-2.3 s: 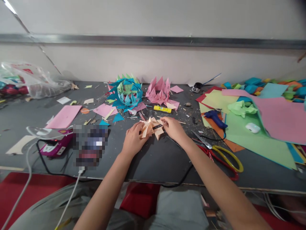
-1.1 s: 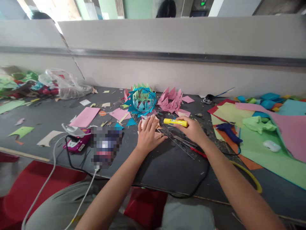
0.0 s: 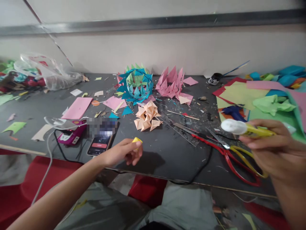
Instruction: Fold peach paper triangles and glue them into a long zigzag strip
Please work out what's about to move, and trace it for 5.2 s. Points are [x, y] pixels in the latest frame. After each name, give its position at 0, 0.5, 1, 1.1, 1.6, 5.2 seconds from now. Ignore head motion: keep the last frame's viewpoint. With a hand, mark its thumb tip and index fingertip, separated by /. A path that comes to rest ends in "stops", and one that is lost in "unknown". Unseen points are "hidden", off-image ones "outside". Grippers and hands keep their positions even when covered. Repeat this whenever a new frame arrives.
yellow glue stick: [249, 130] [185, 140] [184, 147] [182, 148] [204, 143] [188, 103]
yellow glue stick cap: [137, 141] [154, 136] [147, 134] [147, 134] [121, 123] [121, 123]
left hand: [146, 144]/[141, 156] [160, 140]/[158, 139] [150, 137]/[149, 133] [152, 137]/[149, 132] [155, 145]/[152, 132] [180, 175]/[209, 190]
right hand: [232, 144]/[241, 148] [188, 148]/[182, 140] [185, 155]/[182, 144] [185, 154]/[183, 143] [201, 144]/[201, 138] [194, 129]/[198, 126]

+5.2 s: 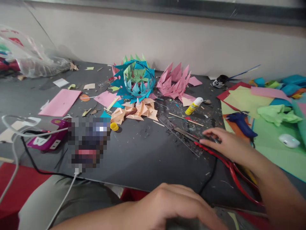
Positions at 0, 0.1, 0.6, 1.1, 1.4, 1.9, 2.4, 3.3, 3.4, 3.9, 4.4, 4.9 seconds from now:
red utility knife: [202, 142] [202, 142] [190, 148] [171, 148] [170, 148] [171, 150] stops
left hand: outside outside [163, 185]/[166, 182] [134, 139]/[132, 143] [133, 141]/[133, 142] [133, 140]/[132, 142] stops
right hand: [199, 138]/[202, 134] [200, 146]/[203, 142] [184, 147]/[181, 142] [168, 154]/[161, 148] [167, 154]/[160, 147] [168, 155]/[159, 148] stops

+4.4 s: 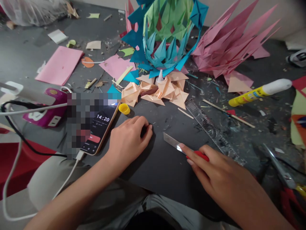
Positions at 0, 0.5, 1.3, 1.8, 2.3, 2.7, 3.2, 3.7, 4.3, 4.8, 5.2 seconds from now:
red utility knife: [199, 155] [200, 155] [200, 157] [200, 158] [197, 156] [223, 145] [249, 141] [250, 149] stops
left hand: [149, 127]/[144, 130] [149, 127]/[144, 130] [149, 127]/[144, 130] [149, 127]/[144, 130] [150, 127]/[145, 130] [161, 132]/[149, 125] [159, 125]/[150, 123] [144, 115]/[146, 131] [140, 118]/[144, 132] stops
right hand: [193, 162]/[181, 147] [195, 162]/[182, 148] [194, 162]/[181, 148] [192, 163]/[181, 147] [192, 162]/[179, 147] [220, 153]/[210, 132] [237, 140]/[236, 123] [186, 139]/[182, 134] [165, 132]/[167, 132] [164, 131]/[172, 130] [163, 130]/[174, 129]

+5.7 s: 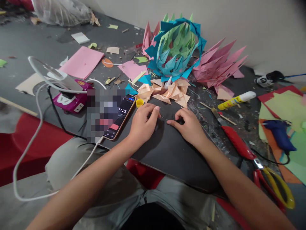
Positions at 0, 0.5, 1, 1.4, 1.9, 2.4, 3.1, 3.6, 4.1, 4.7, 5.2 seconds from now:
right hand: [168, 121]/[179, 122] [175, 115]/[180, 119] [167, 121]/[177, 121] [166, 119]/[176, 120] [164, 120]/[174, 117] [163, 119]/[175, 115] [172, 123]/[179, 119] [174, 120]/[179, 118] [170, 120]/[176, 118] [172, 120]/[171, 121] [175, 115]/[174, 117]

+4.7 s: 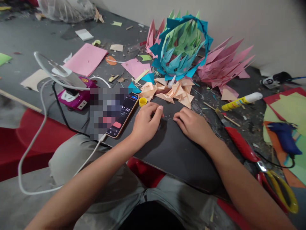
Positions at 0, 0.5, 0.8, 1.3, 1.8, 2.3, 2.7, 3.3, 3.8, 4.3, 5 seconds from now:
left hand: [161, 107]/[162, 118] [163, 109]/[163, 117] [174, 116]/[172, 114] [180, 109]/[178, 111] [181, 110]/[181, 109] [182, 119]/[178, 122] [186, 114]/[182, 116] [178, 113]/[180, 117] [181, 114]/[180, 117] [187, 112]/[186, 115] [182, 111]/[182, 113]
right hand: [175, 119]/[174, 120] [178, 114]/[178, 116] [179, 113]/[178, 115] [180, 116]/[180, 116] [187, 113]/[186, 113] [187, 112]/[187, 113] [190, 111]/[188, 113] [190, 110]/[186, 111] stops

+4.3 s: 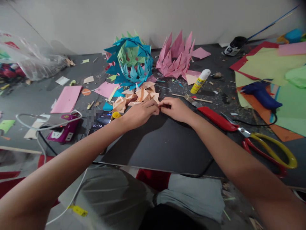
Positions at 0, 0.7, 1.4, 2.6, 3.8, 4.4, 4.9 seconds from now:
left hand: [154, 112]/[157, 115] [153, 112]/[154, 113] [150, 108]/[153, 110] [152, 108]/[152, 110] [153, 109]/[148, 109] [149, 109]/[147, 111] [147, 109]/[144, 112]
right hand: [160, 109]/[157, 111] [157, 108]/[158, 110] [153, 114]/[159, 111] [161, 107]/[165, 110] [152, 105]/[150, 108] [155, 106]/[150, 105] [152, 106]/[150, 109]

